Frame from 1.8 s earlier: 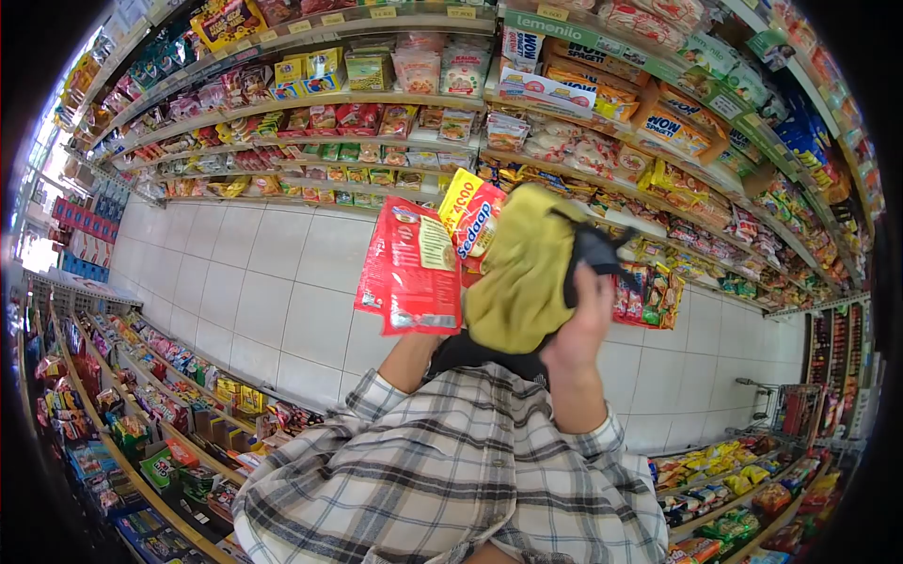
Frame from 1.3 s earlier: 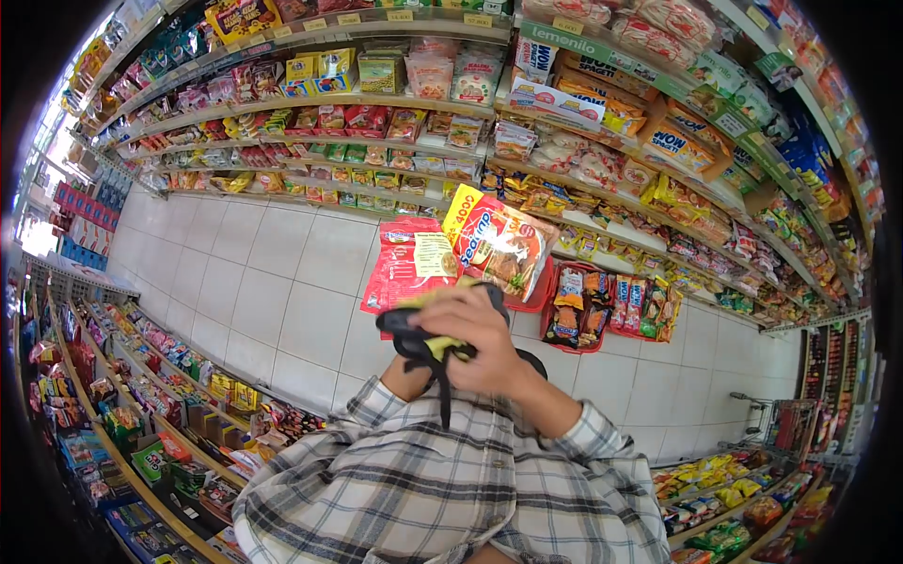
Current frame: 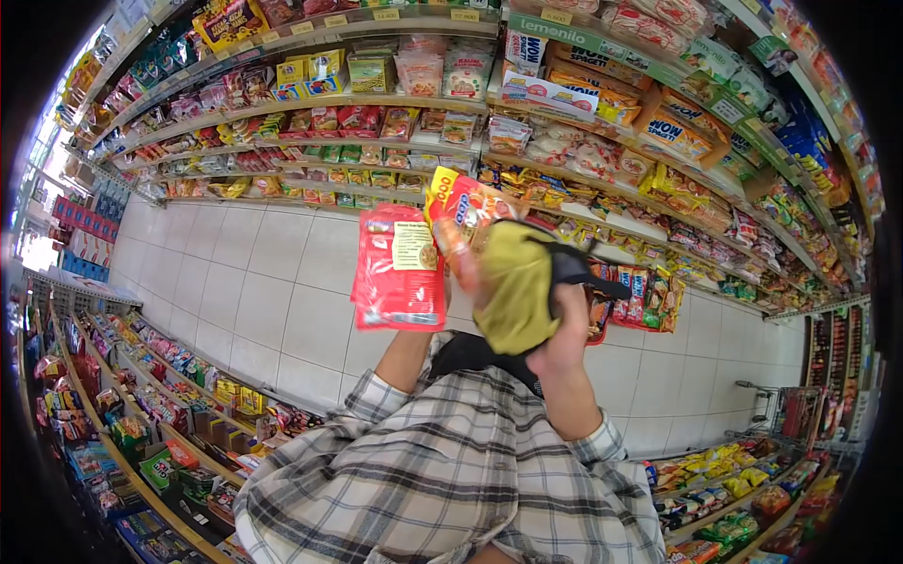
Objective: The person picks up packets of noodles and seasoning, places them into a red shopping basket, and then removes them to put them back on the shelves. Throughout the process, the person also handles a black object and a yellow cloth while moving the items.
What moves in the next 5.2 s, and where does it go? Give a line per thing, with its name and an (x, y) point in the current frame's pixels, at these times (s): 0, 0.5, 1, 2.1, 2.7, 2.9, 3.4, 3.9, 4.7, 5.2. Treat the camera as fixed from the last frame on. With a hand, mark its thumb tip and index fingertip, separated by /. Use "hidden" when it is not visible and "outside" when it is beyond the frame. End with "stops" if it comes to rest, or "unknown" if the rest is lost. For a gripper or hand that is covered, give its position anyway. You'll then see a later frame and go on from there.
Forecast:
yellow and black cloth: (528, 285) (411, 249) (446, 209) (575, 338) (636, 380) (643, 395) (649, 394) (625, 376) (489, 345) (481, 328)
stack of red Sedaap seasoning packets: (427, 254) (474, 239) (414, 280) (523, 325) (605, 379) (615, 392) (616, 401) (571, 387) (459, 325) (466, 313)
left hand: (428, 250)/(439, 233) (440, 248)/(451, 230) (443, 245)/(454, 227) (499, 304)/(505, 279) (596, 339)/(586, 346) (602, 355)/(594, 362) (618, 395)/(603, 382) (553, 383)/(567, 373) (453, 330)/(441, 317) (461, 307)/(455, 315)
right hand: (557, 283)/(540, 256) (432, 259)/(425, 223) (463, 235)/(456, 199) (601, 325)/(547, 307) (634, 388)/(608, 367) (643, 396)/(615, 378) (644, 395)/(631, 379) (650, 337)/(619, 346) (469, 337)/(478, 328) (469, 328)/(470, 322)

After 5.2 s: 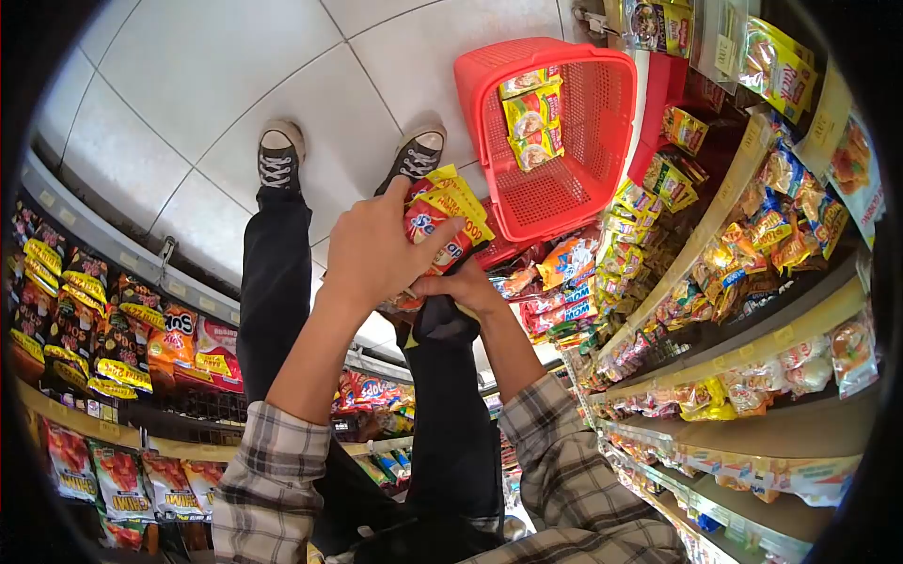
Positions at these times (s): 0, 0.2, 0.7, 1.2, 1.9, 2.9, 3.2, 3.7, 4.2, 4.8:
yellow and black cloth: (440, 321) (480, 304) (430, 315) (396, 412) (237, 540) hidden hidden hidden hidden hidden
stack of red Sedaap seasoning packets: (442, 228) (479, 215) (443, 228) (387, 300) (151, 438) hidden hidden hidden hidden hidden
left hand: (457, 227)/(409, 202) (497, 211)/(456, 180) (432, 276)/(377, 212) (342, 322)/(318, 279) (124, 431)/(115, 368) unknown
right hand: (414, 291)/(419, 225) (456, 274)/(455, 213) (421, 276)/(437, 231) (367, 367)/(389, 287) (165, 524)/(160, 448) unknown

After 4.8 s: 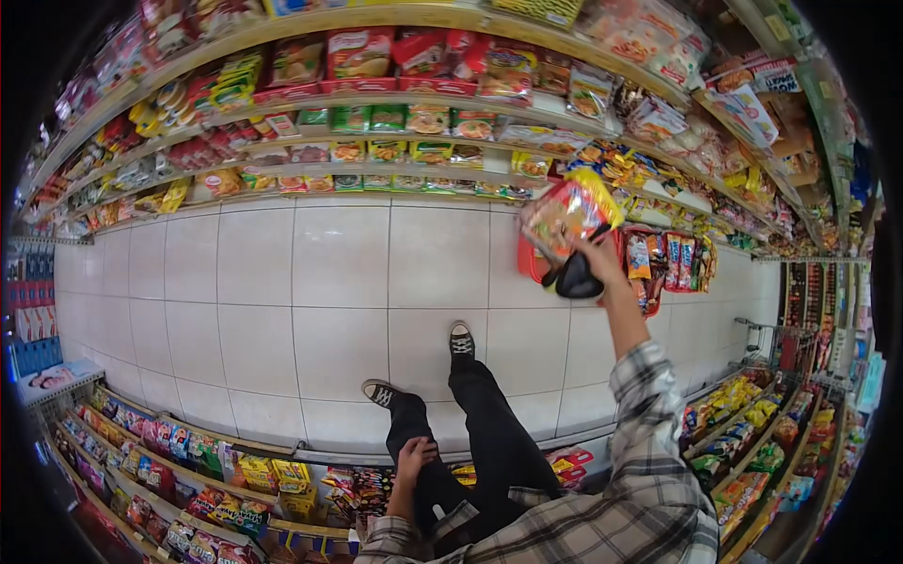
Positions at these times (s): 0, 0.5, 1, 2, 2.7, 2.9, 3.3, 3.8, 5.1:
yellow and black cloth: (576, 276) (621, 244) (611, 248) (576, 132) (547, 311) (559, 327) (560, 305) (569, 293) (564, 294)
stack of red Sedaap seasoning packets: (569, 217) (609, 182) (573, 190) (559, 76) hidden hidden hidden hidden hidden
yellow Super Bubur packets: (542, 242) (542, 242) (542, 242) (542, 242) (542, 242) (542, 242) (546, 235) (549, 236) (571, 258)
left hand: (421, 437)/(426, 437) (462, 342)/(455, 339) (565, 211)/(538, 198) (560, 86)/(547, 64) (536, 320)/(525, 307) (556, 297)/(549, 292) (555, 246)/(543, 233) (554, 246)/(545, 241) (548, 236)/(549, 234)
right hand: (567, 235)/(571, 221) (604, 209)/(601, 195) (592, 193)/(567, 204) (568, 88)/(571, 94) (552, 295)/(546, 301) (563, 320)/(561, 324) (561, 308)/(561, 304) (572, 298)/(571, 296) (567, 298)/(567, 298)

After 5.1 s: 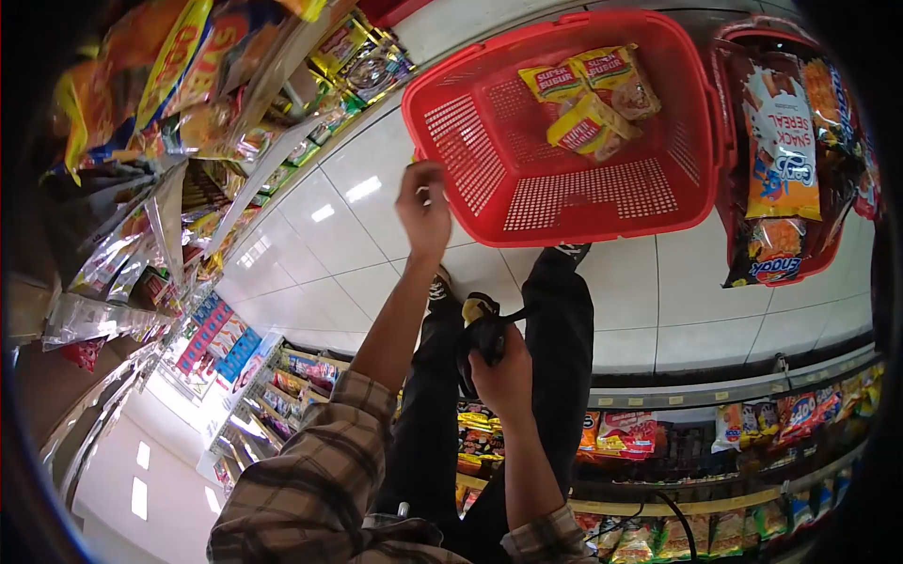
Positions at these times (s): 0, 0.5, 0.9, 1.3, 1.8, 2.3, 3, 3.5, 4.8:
yellow and black cloth: (481, 331) (461, 353) (434, 354) (417, 363) (418, 381) (415, 372) (407, 371) (408, 368) (488, 343)
single red Sedaap seasoning packet: hidden (443, 151) (390, 225) (124, 345) (74, 257) (65, 296) (74, 284) hidden hidden
yellow Super Bubur packets: (590, 128) (590, 128) (590, 128) (590, 128) (590, 128) (590, 128) (590, 128) (590, 128) (586, 99)
left hand: (437, 175)/(439, 167) (452, 165)/(428, 172) (366, 248)/(355, 247) (122, 415)/(108, 411) (36, 324)/(34, 308) (44, 353)/(31, 350) unknown
right hand: (474, 352)/(492, 335) (457, 362)/(473, 347) (430, 364)/(444, 336) (412, 371)/(420, 345) (407, 366)/(420, 364) (408, 355)/(418, 350) (405, 356)/(413, 350) (410, 349)/(417, 349) (476, 317)/(474, 318)

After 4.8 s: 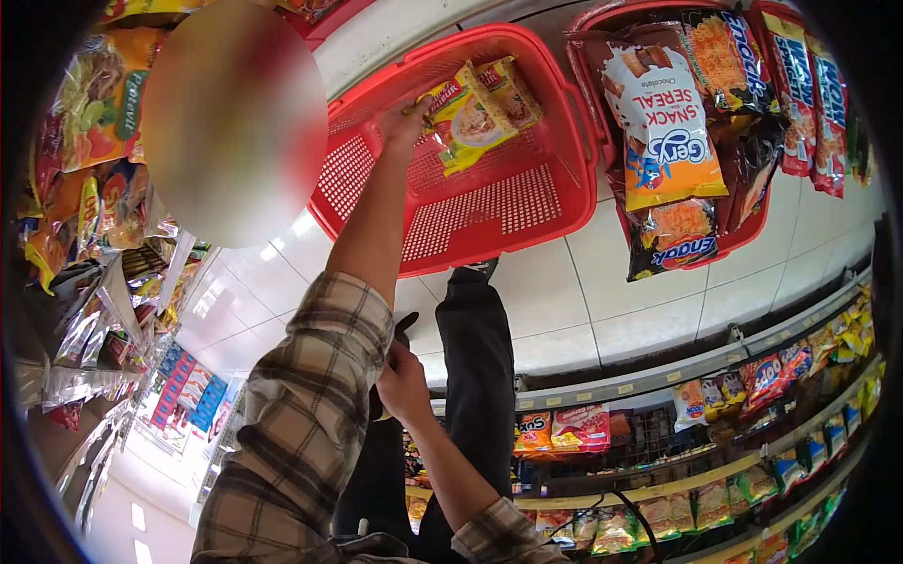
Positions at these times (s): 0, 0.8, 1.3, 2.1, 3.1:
yellow and black cloth: (388, 369) outside (526, 554) (763, 534) hidden
yellow Super Bubur packets: (467, 120) (474, 555) (458, 556) outside hidden
left hand: (428, 100)/(418, 104) (371, 512)/(375, 513) (479, 535)/(477, 534) (716, 546)/(724, 537) unknown
right hand: (371, 349)/(374, 348) (374, 561)/(383, 560) (493, 563)/(508, 556) (737, 556)/(735, 545) unknown

